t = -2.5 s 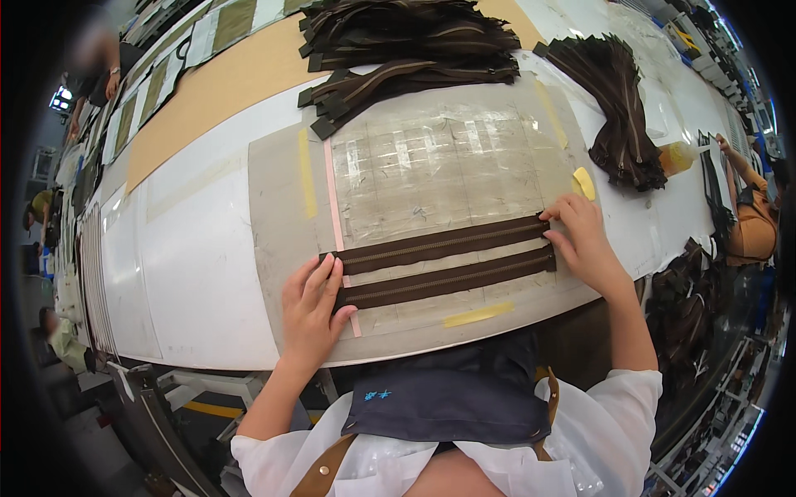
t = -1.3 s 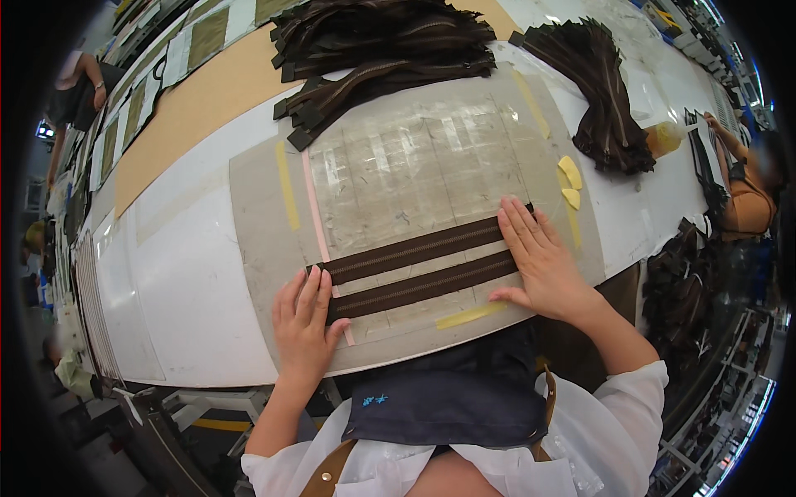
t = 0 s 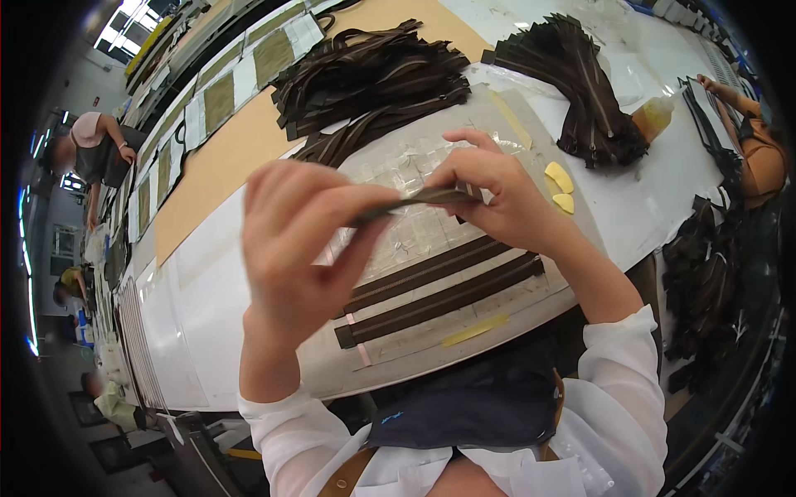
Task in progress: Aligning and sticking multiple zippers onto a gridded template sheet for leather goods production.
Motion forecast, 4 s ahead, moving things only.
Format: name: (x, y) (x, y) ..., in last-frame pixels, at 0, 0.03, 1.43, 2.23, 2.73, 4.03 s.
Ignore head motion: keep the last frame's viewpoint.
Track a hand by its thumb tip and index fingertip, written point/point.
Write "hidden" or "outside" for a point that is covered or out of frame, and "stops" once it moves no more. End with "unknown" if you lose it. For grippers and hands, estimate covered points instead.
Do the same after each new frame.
dark brown zipper: (417, 196) (394, 196) (408, 253) (395, 242) (390, 235) (412, 238)
left hand: (361, 209)/(362, 194) (336, 212)/(336, 195) (312, 272)/(308, 270) (299, 271)/(285, 243) (303, 270)/(293, 245) (334, 279)/(329, 263)
right hand: (449, 186)/(447, 175) (445, 195)/(442, 188) (509, 234)/(507, 223) (506, 194)/(502, 187) (510, 184)/(502, 173) (512, 195)/(513, 188)

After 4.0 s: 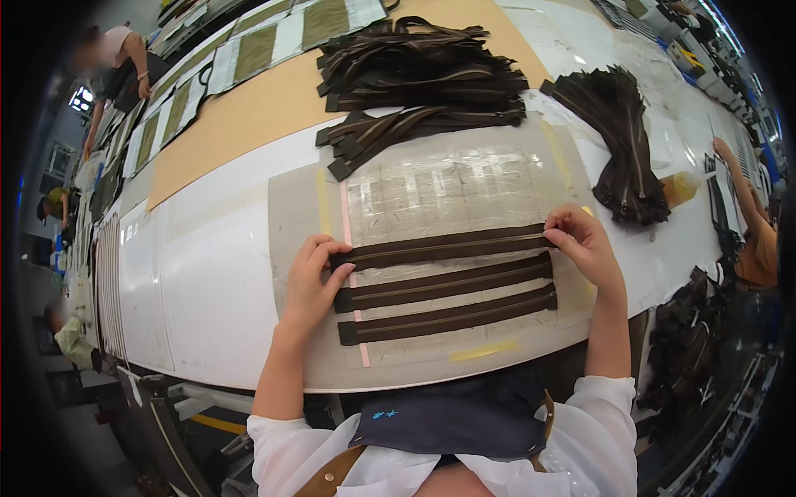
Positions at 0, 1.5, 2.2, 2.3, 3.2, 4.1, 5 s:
right hand: (549, 230)/(551, 223) (545, 235)/(547, 229) (543, 234)/(547, 234) (543, 234)/(547, 234) (545, 236)/(552, 233) (529, 239)/(530, 209) (500, 300)/(515, 225)

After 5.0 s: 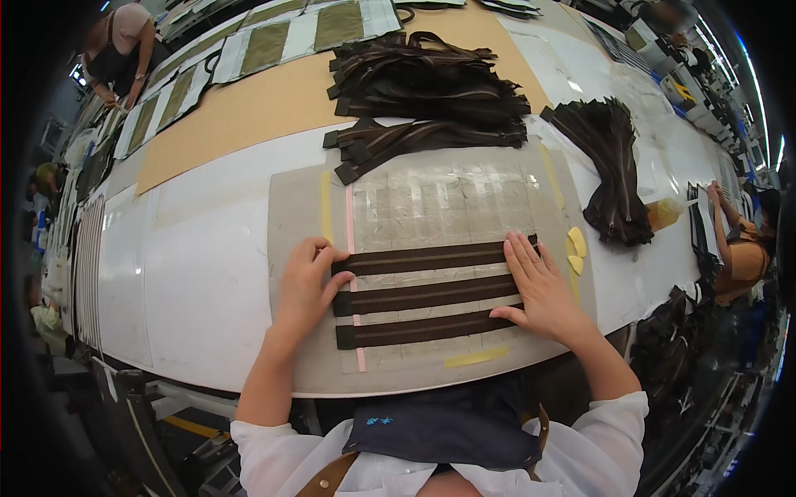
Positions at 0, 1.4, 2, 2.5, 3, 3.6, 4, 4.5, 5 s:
dark brown zipper: hidden (550, 136) (423, 210) (427, 201) (423, 210) (439, 224) stops
left hand: (347, 274)/(340, 256) (576, 66)/(612, 62) (298, 198)/(306, 194) (296, 204)/(300, 200) (319, 219)/(321, 191) (334, 231)/(339, 210) (343, 235)/(336, 223) stops
right hand: (492, 310)/(509, 240) (523, 171)/(526, 153) (522, 201)/(509, 212) (526, 188)/(515, 194) (523, 199)/(516, 193) (532, 205)/(528, 196) (527, 208)/(527, 212) (535, 202)/(539, 196) (539, 209)/(535, 206)

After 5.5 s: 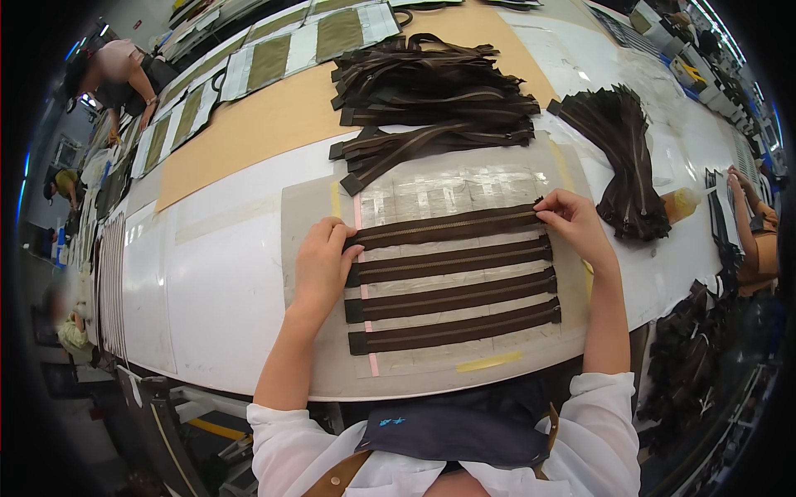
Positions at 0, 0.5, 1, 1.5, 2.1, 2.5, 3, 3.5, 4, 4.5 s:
left hand: (356, 248)/(350, 235) (354, 247)/(349, 233) (349, 267)/(351, 236) stops
right hand: (540, 215)/(540, 212) (541, 216)/(543, 213) (543, 217)/(544, 213) (544, 221)/(544, 217) (543, 218)/(542, 216) (542, 220)/(543, 214) (544, 221)/(543, 216) (545, 220)/(544, 208) (419, 266)/(406, 225) (539, 212)/(553, 209)

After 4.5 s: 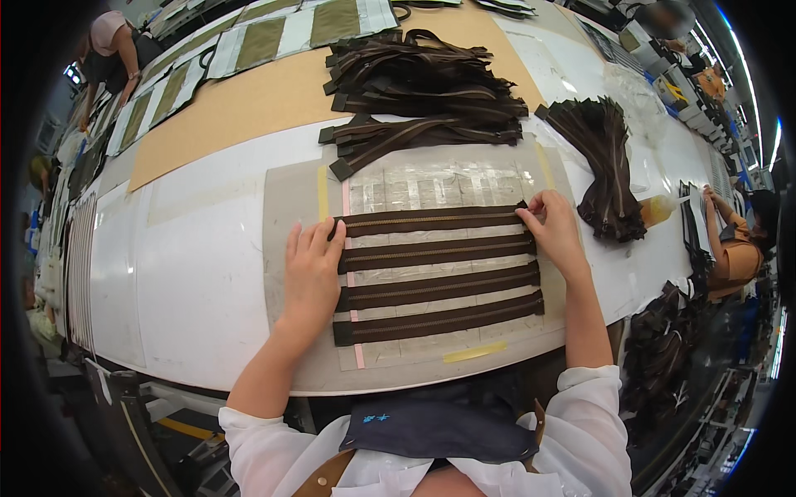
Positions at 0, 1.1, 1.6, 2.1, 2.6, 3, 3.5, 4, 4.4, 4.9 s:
right hand: (522, 208)/(536, 207) (528, 209)/(524, 206) (529, 208)/(526, 206) (528, 208)/(528, 205) (527, 212)/(529, 210) (526, 212)/(528, 212) (527, 219)/(527, 213) (527, 214)/(530, 211) (526, 215)/(529, 202) (373, 283)/(363, 219)

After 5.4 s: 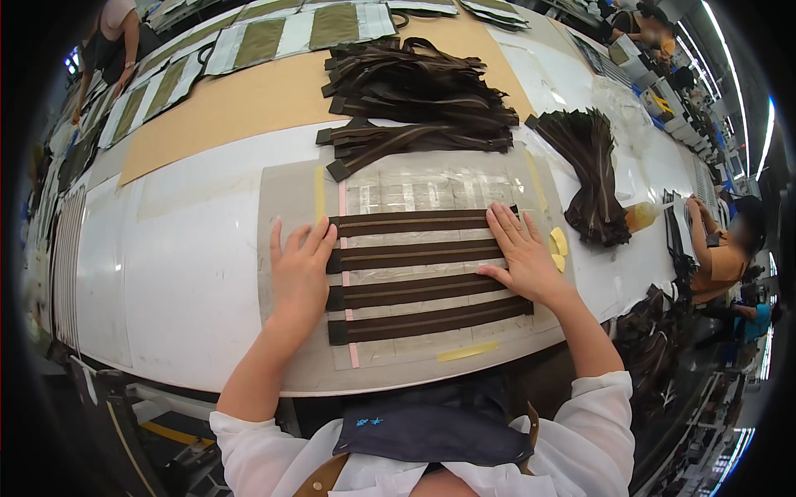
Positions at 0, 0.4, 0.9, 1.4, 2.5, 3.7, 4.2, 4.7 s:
dark brown zipper: hidden (421, 137) (430, 134) (471, 194) (437, 197) (408, 170) stops
left hand: (313, 260)/(330, 228) (326, 218)/(330, 201) (355, 146)/(349, 140) (448, 235)/(453, 197) (389, 220)/(408, 189) (328, 183)/(326, 184) (324, 184)/(329, 179) (330, 182)/(337, 176)
right hand: (479, 268)/(491, 210) (555, 201)/(531, 202) (518, 207)/(510, 204) (441, 211)/(433, 194) (493, 191)/(499, 185) (498, 168)/(504, 160) (482, 175)/(484, 165) (476, 176)/(482, 167)

